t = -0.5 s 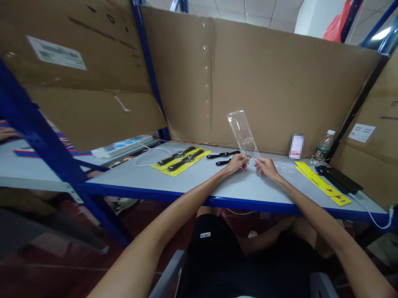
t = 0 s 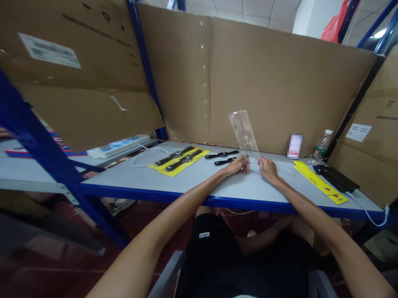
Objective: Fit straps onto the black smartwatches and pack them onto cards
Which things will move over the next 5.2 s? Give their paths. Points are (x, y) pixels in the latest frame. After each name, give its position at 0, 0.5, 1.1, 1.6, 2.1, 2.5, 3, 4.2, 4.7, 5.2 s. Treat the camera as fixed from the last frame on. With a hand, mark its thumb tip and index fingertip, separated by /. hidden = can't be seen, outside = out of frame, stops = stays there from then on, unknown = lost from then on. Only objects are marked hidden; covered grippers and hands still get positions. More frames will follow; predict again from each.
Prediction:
clear plastic blister shell: (245, 137) (252, 133) (250, 139) (228, 132) (257, 140) (257, 139) (255, 139) (264, 131) (252, 146) (252, 174)
black smartwatch with strap: (229, 161) (229, 161) (229, 161) (229, 161) (229, 161) (229, 161) (229, 161) (235, 159) (257, 174) (260, 173)
left hand: (250, 161)/(249, 163) (245, 156)/(243, 158) (243, 154)/(242, 156) (236, 153)/(236, 153) (245, 165)/(246, 161) (243, 168)/(246, 162) (246, 167)/(248, 163) (236, 161)/(232, 160) (242, 174)/(243, 169) (237, 180)/(242, 166)
right hand: (258, 158)/(258, 164) (259, 159)/(257, 164) (258, 158)/(256, 163) (257, 161)/(254, 165) (245, 168)/(249, 166) (246, 165)/(249, 171) (251, 168)/(249, 167) (268, 154)/(268, 158) (274, 166)/(269, 156) (280, 183)/(270, 177)

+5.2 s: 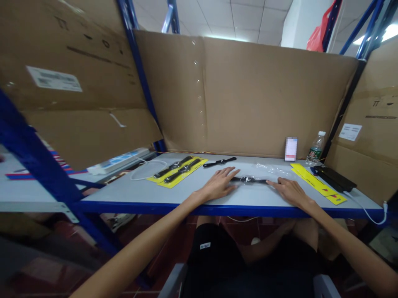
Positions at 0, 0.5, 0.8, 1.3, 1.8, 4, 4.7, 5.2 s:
clear plastic blister shell: (250, 179) (248, 185) (249, 198) (248, 207) (248, 205) (236, 184) (234, 183) (231, 185)
black smartwatch with strap: (248, 180) (252, 182) (255, 195) (257, 202) (261, 201) (236, 183) (235, 181) (228, 185)
yellow and white backing card: (318, 182) (318, 182) (318, 182) (318, 182) (318, 182) hidden (335, 182) (313, 214)
left hand: (235, 186)/(240, 171) (240, 196)/(242, 180) (238, 214)/(243, 191) (231, 211)/(242, 200) (224, 208)/(235, 202) (223, 178)/(218, 176) (222, 174)/(219, 172) (222, 175)/(221, 171)
right hand: (278, 186)/(268, 181) (259, 197)/(259, 181) (264, 213)/(261, 193) (269, 210)/(260, 202) (272, 205)/(261, 200) unknown

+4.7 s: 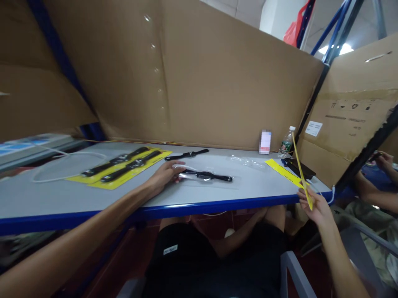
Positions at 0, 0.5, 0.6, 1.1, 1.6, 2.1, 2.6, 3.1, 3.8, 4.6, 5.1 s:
yellow and white backing card: (302, 172) (282, 202) (276, 197) (271, 212) (268, 200) (268, 201) (268, 194) (268, 193) (266, 197) (245, 190) (235, 186)
right hand: (305, 189)/(303, 187) (292, 217)/(291, 219) (291, 218)/(289, 216) (293, 226)/(282, 201) (288, 213)/(285, 193) (291, 211)/(283, 193) (291, 202)/(279, 188) (290, 200)/(281, 185) (286, 206)/(280, 190) (255, 201)/(260, 183) (263, 195)/(267, 183)

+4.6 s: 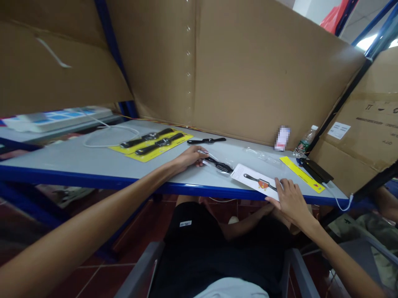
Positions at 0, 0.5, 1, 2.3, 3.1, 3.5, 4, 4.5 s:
clear plastic blister shell: (223, 168) (223, 166) (225, 165) (244, 168) (244, 167) (240, 166) stops
yellow and white backing card: (261, 183) (252, 177) (251, 172) (245, 168) (244, 167) (240, 166) stops
left hand: (211, 156)/(209, 155) (212, 156)/(208, 154) (212, 156)/(208, 155) (223, 156)/(222, 160) (222, 163)/(213, 168) (216, 161)/(209, 168) stops
right hand: (267, 195)/(274, 179) (275, 191)/(281, 181) (274, 180)/(277, 182) (268, 171)/(268, 166) (267, 170)/(273, 170) (266, 170)/(267, 169) stops

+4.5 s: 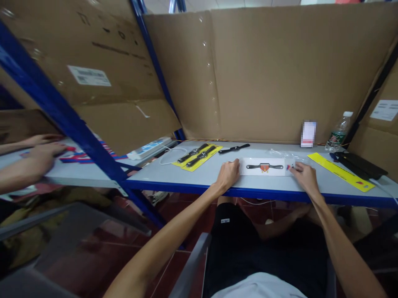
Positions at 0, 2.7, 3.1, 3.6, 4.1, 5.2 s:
clear plastic blister shell: (264, 167) (197, 153) (198, 153) (199, 152) (198, 155) (198, 155)
black smartwatch with strap: (234, 149) (234, 149) (234, 149) (234, 149) (234, 148) (264, 167)
yellow and white backing card: (264, 167) (197, 150) stops
left hand: (240, 167)/(237, 169) (185, 153)/(179, 154) (183, 155)/(175, 158) (213, 153)/(211, 148) (229, 152)/(228, 152) (253, 167)/(255, 165)
right hand: (289, 168)/(291, 166) (286, 170)/(287, 174) (286, 170)/(288, 174) (287, 170)/(288, 174) (287, 170)/(288, 174) (287, 157)/(290, 154)

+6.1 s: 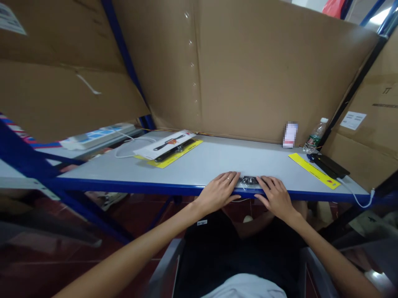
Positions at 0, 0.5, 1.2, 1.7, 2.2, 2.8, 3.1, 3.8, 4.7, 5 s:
black smartwatch with strap: (249, 180) (250, 189) (248, 179) (246, 165) (246, 163) (242, 161) (243, 161) (243, 164) stops
clear plastic blister shell: (249, 183) (249, 191) (249, 179) (247, 165) (246, 163) (242, 160) (243, 160) (243, 162) stops
yellow and white backing card: (313, 171) (313, 171) (313, 171) (313, 171) (310, 170) (314, 179) (315, 184) (304, 194) (306, 190) hidden
left hand: (241, 199)/(242, 177) (235, 193)/(240, 185) (232, 181)/(233, 181) (236, 162)/(233, 158) (229, 158)/(226, 149) (228, 156)/(225, 153) stops
right hand: (256, 196)/(255, 178) (263, 194)/(256, 184) (264, 182)/(259, 179) (256, 166)/(258, 160) (319, 184)/(320, 180) (331, 202)/(324, 193) (343, 204)/(342, 209) (329, 215)/(331, 213) (336, 201)/(338, 199) unknown

